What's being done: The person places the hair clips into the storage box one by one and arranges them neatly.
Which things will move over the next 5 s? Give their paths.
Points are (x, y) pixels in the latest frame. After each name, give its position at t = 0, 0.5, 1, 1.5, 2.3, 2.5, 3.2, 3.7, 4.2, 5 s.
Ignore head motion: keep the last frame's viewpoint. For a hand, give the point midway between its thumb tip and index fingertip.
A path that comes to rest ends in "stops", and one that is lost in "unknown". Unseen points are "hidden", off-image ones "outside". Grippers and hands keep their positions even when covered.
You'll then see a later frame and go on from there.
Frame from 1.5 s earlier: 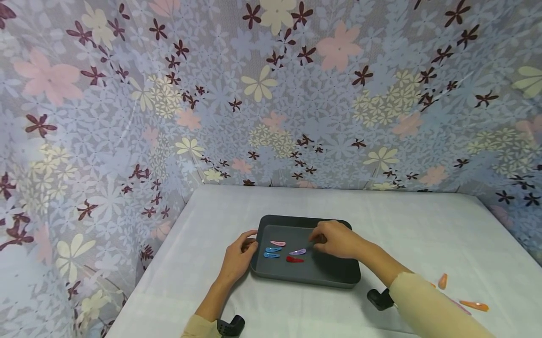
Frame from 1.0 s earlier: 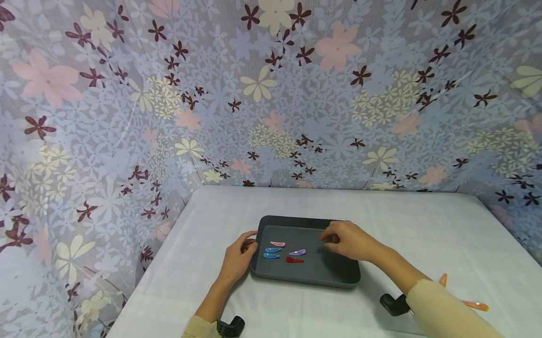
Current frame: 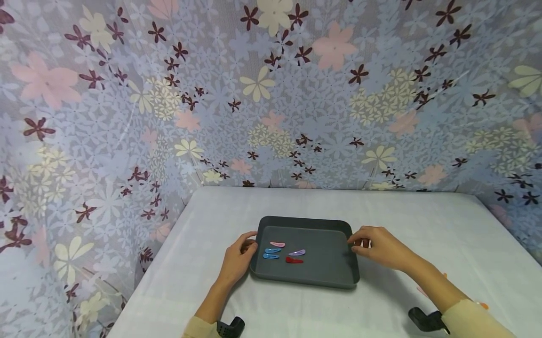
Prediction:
right hand: (356, 246) (367, 252) (376, 259) (387, 265) (399, 270) (400, 270) (411, 274) (420, 278) (422, 281) (424, 281)

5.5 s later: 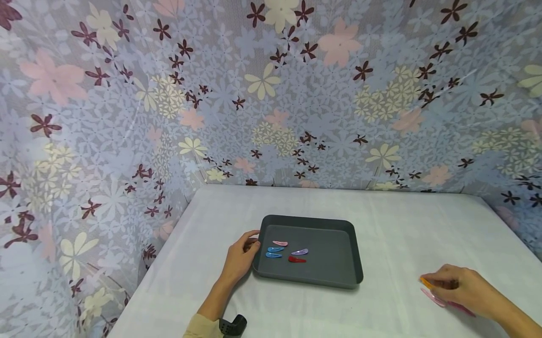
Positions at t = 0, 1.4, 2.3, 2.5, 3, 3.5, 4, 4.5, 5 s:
right hand: (428, 281) (427, 284) (427, 286) (427, 286) (424, 284) (428, 285) (432, 291) (433, 290) (434, 286)

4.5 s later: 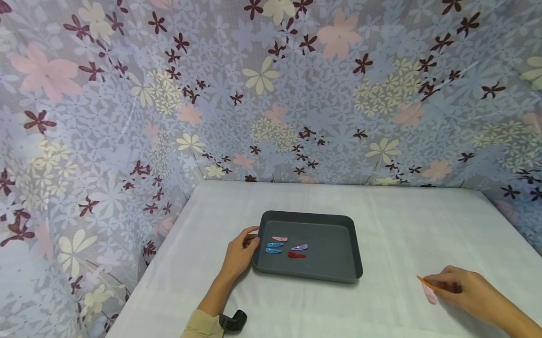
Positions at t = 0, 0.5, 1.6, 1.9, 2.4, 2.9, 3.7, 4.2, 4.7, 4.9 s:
orange hair clip: (428, 283) (427, 278) (417, 265) (414, 263) (409, 259) (403, 256) (396, 253) (393, 251) (387, 249) (384, 248)
right hand: (432, 284) (433, 280) (422, 266) (419, 264) (414, 260) (408, 257) (402, 253) (399, 252) (394, 250) (391, 249)

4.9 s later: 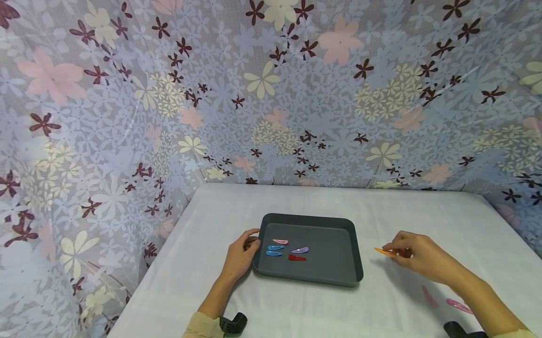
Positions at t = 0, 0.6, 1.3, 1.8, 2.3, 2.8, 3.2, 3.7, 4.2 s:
orange hair clip: (384, 252) (378, 249) (371, 246) (366, 246) (360, 245) (355, 243) (351, 242) (344, 243) (340, 244)
right hand: (391, 252) (385, 250) (378, 248) (373, 247) (368, 245) (363, 244) (358, 243) (351, 242) (347, 245)

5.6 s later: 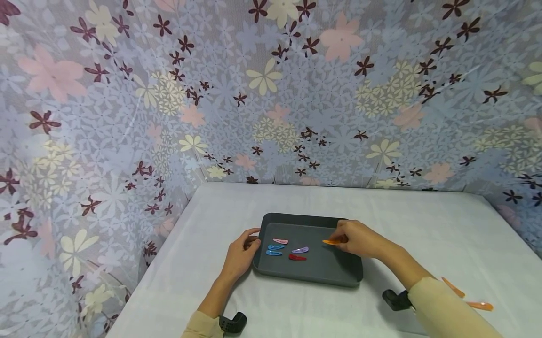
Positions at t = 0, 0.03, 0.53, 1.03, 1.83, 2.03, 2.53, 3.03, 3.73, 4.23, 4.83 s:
orange hair clip: (331, 242) (330, 242) (325, 242) (319, 242) (310, 241) (308, 240) (304, 241) stops
right hand: (339, 243) (339, 243) (332, 242) (327, 242) (318, 241) (317, 240) (312, 242) (311, 242) (310, 242) (315, 241) (328, 238)

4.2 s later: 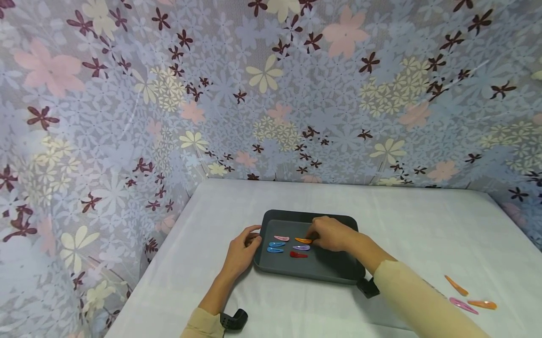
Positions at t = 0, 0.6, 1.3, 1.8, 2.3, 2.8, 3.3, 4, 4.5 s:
right hand: (316, 240) (329, 237) (346, 234) (356, 236) (367, 238) (378, 243) (389, 247) (397, 256) (403, 263)

